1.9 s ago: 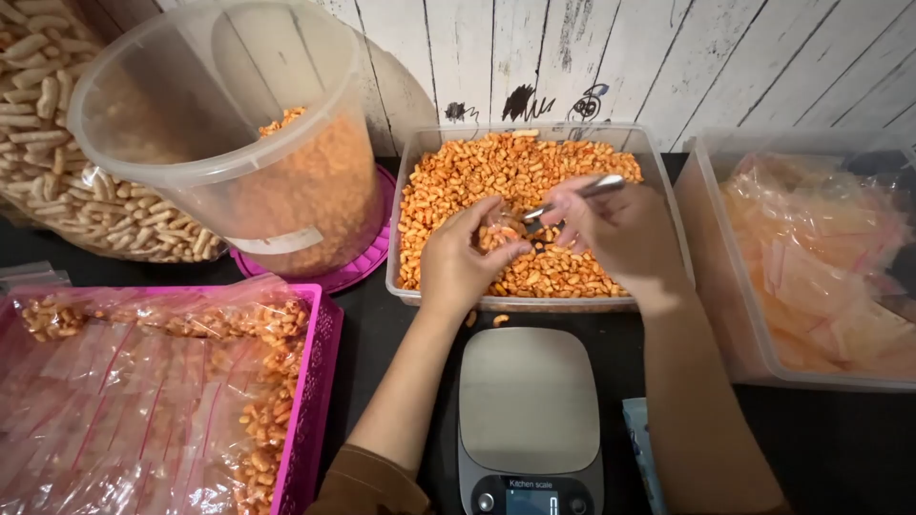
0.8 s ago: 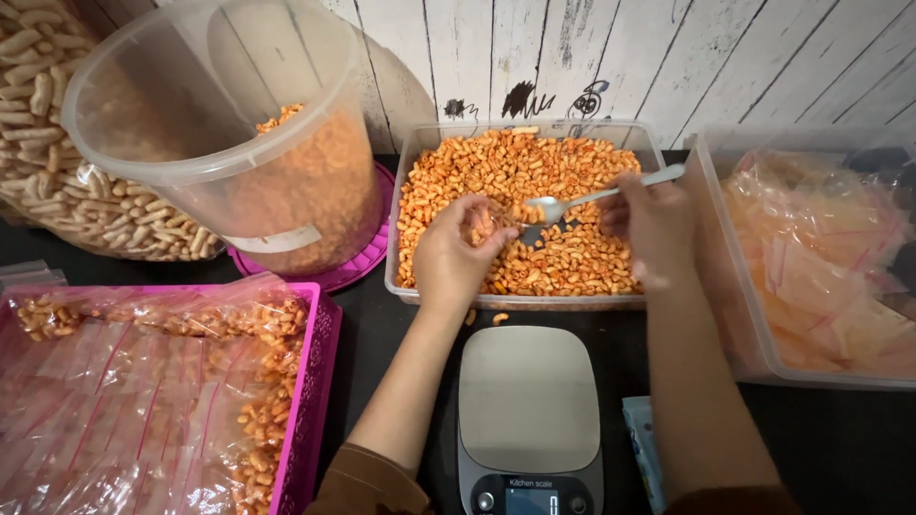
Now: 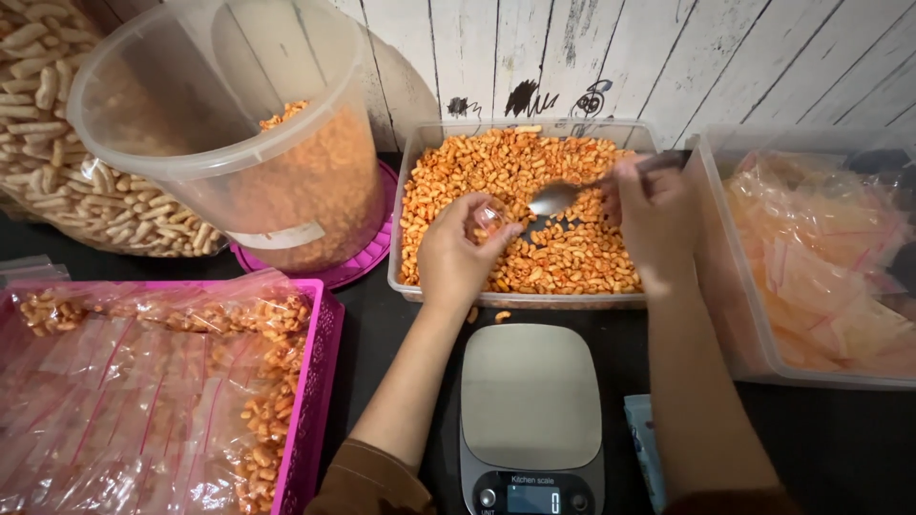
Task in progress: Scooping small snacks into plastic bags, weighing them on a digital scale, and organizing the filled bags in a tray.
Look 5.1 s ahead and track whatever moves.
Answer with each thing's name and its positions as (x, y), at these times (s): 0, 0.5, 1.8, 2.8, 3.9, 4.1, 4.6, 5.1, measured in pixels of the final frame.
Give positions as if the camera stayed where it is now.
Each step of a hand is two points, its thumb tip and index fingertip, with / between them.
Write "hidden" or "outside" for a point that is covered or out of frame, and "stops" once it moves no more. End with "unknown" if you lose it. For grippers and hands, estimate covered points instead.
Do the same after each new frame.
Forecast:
metal spoon: (601, 182) (577, 212) (550, 198) (580, 213) (556, 242) stops
small clear zip bag: (488, 222) (486, 221) (495, 223) (487, 223) (487, 226) (492, 246) (528, 370) (533, 392)
left hand: (527, 231)/(490, 201) (528, 237)/(490, 204) (527, 238)/(495, 200) (527, 228)/(488, 200) (484, 202)/(496, 190) (505, 218)/(501, 205) (550, 328)/(541, 314) (505, 356)/(487, 349)
right hand: (625, 165)/(610, 187) (600, 195)/(591, 199) (565, 185)/(558, 190) (605, 195)/(593, 202) (563, 245)/(557, 234) (545, 290)/(558, 266) (562, 333)/(562, 320) (572, 353)/(572, 337)

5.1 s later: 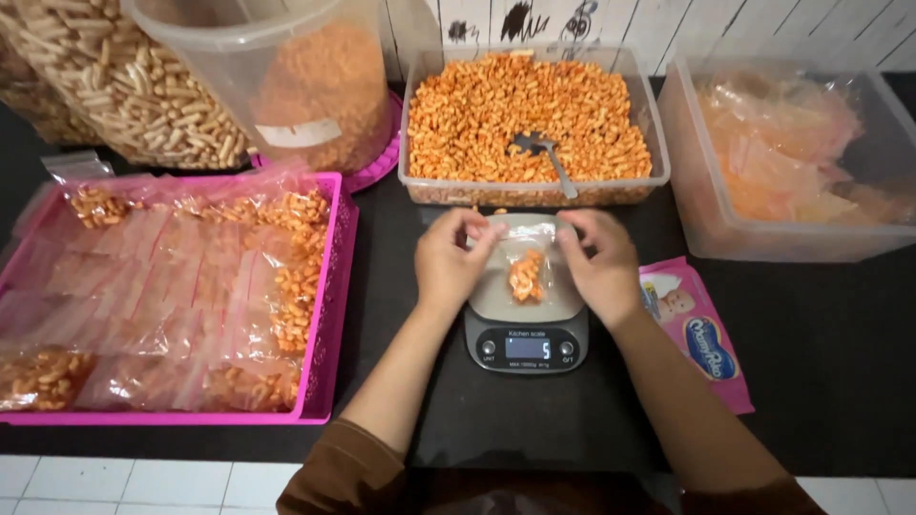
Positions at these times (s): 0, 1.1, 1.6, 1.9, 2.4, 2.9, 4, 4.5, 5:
small clear zip bag: (525, 263) (519, 263) (441, 278) (196, 315) (51, 372) (35, 369) hidden hidden hidden
left hand: (501, 230)/(486, 224) (510, 235)/(488, 201) (416, 265)/(419, 261) (156, 314)/(143, 309) (18, 390)/(1, 390) outside (721, 146)/(736, 153) (706, 173)/(712, 178) (698, 176)/(720, 176)
right hand: (559, 229)/(559, 215) (540, 242)/(550, 228) (457, 278)/(452, 265) (216, 295)/(212, 280) (86, 365)/(67, 332) (73, 372)/(56, 361) (821, 162)/(801, 148) (783, 201)/(779, 184) (784, 201)/(776, 184)

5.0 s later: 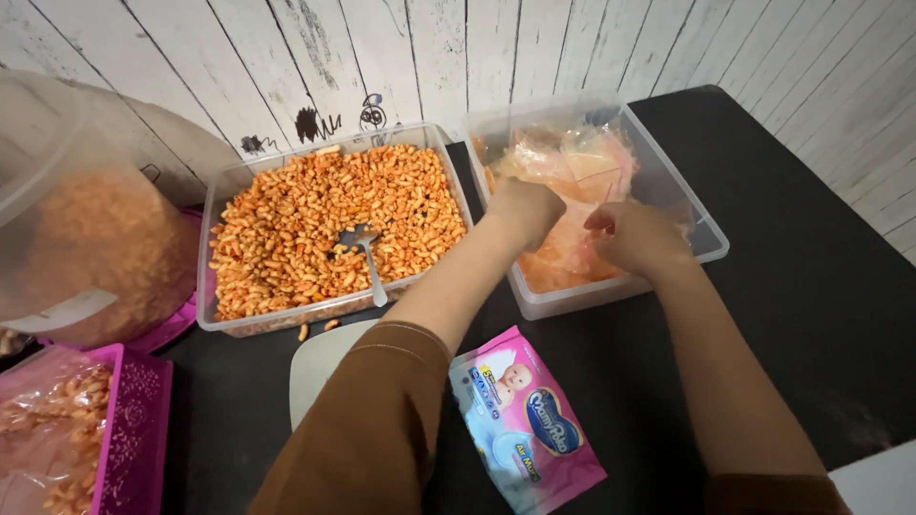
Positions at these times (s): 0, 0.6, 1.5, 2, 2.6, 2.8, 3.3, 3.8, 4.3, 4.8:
metal spoon: (369, 260) (369, 260) (369, 260) (369, 260) (369, 260) (369, 260) (361, 265) (378, 212) (379, 183) (366, 178)
small clear zip bag: hidden (591, 194) (589, 143) (425, 174) (285, 236) (293, 243) (262, 241) (257, 240) (273, 242) (273, 241)
left hand: (525, 231)/(545, 226) (574, 206)/(571, 180) (586, 167)/(569, 119) (423, 190)/(402, 195) (290, 236)/(276, 244) (332, 268)/(285, 200) (287, 233)/(263, 207) (276, 228)/(264, 212) (300, 243)/(272, 215) (305, 243)/(267, 220)
right hand: (598, 242)/(591, 226) (597, 215)/(596, 206) (625, 147)/(620, 149) (448, 180)/(452, 165) (281, 242)/(273, 229) (292, 244)/(274, 234) (361, 278)/(346, 274) (376, 189)/(371, 200) (380, 169)/(373, 176) (363, 163)/(360, 170)

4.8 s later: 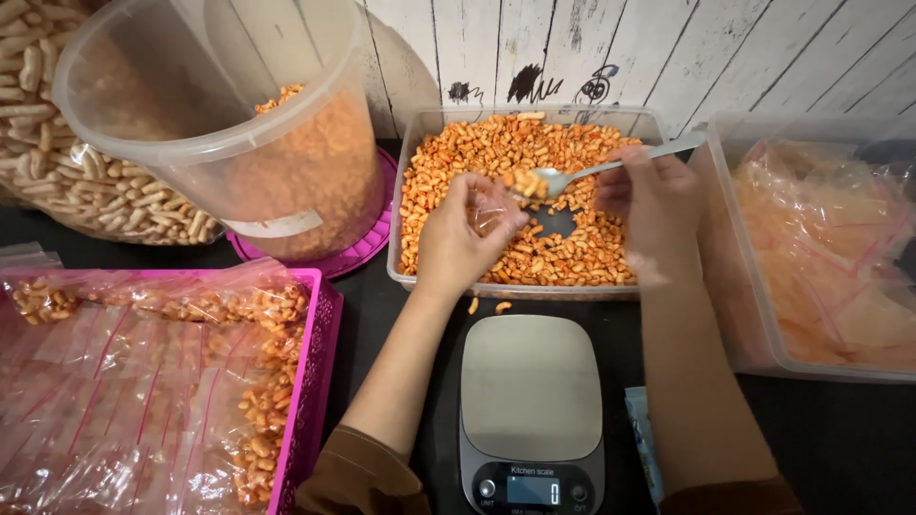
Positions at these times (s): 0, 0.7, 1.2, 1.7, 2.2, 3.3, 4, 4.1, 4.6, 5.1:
metal spoon: (607, 167) (630, 163) (607, 172) (577, 172) (551, 178) (608, 177) (602, 153) (617, 161) (572, 206) (625, 164)
left hand: (525, 223)/(490, 187) (504, 206)/(518, 197) (509, 213)/(486, 220) (532, 238)/(506, 175) (517, 216)/(499, 176) (527, 224)/(492, 168) (525, 214)/(498, 169) (523, 210)/(495, 168) (516, 209)/(491, 167) (527, 223)/(498, 172)
right hand: (625, 152)/(615, 159) (657, 151)/(645, 152) (629, 150)/(622, 160) (586, 158)/(575, 165) (564, 166)/(558, 169) (629, 162)/(619, 165) (622, 137)/(606, 143) (640, 147)/(627, 156) (586, 192)/(571, 197) (650, 147)/(638, 152)

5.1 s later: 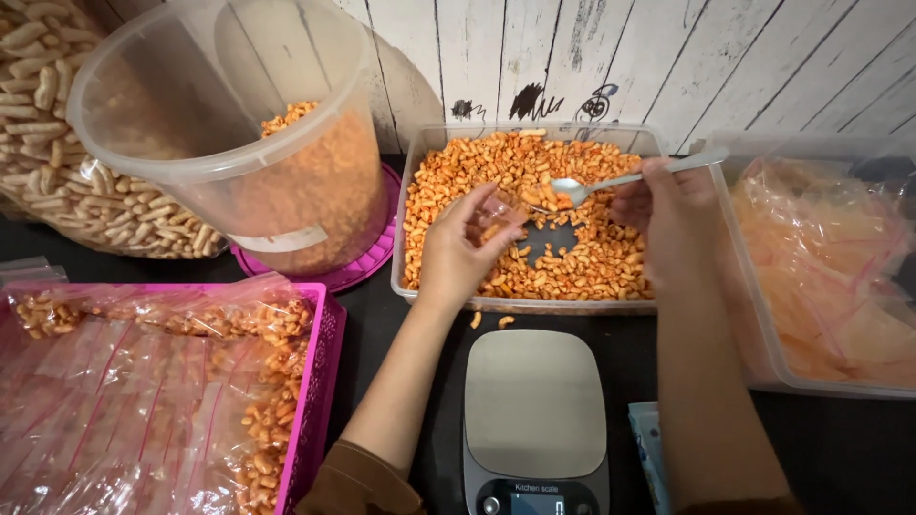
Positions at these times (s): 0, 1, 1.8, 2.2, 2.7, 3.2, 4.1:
metal spoon: (624, 180) (545, 269) stops
small clear zip bag: (498, 216) (471, 224) (543, 381) (543, 401) (542, 399) (542, 399) (392, 497)
left hand: (529, 238)/(500, 189) (461, 189)/(479, 171) (546, 346)/(544, 332) (522, 385)/(503, 362) (439, 329)/(437, 316) (481, 345)/(479, 343) outside/(368, 511)
right hand: (649, 165)/(638, 170) (558, 262)/(555, 244) (567, 345)/(566, 330) (560, 372)/(566, 355) (677, 337)/(667, 328) (680, 334)/(668, 326) (423, 471)/(406, 461)

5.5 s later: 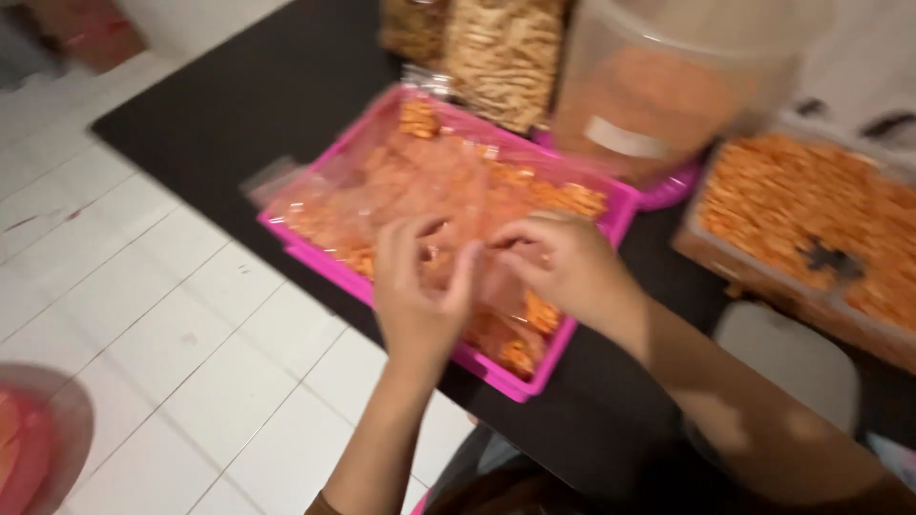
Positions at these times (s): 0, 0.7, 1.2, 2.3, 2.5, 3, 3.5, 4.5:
metal spoon: (839, 283) (839, 283) (839, 283) (839, 283) (839, 283) (843, 277) (909, 255) outside
small clear zip bag: hidden hidden outside outside outside (844, 207) (840, 204) (846, 217)
left hand: (476, 244)/(446, 216) outside outside outside outside (872, 238)/(868, 182) (873, 233)/(860, 179) (878, 249)/(872, 182)
right hand: (499, 256)/(489, 242) outside outside outside outside (856, 289)/(845, 266) outside outside

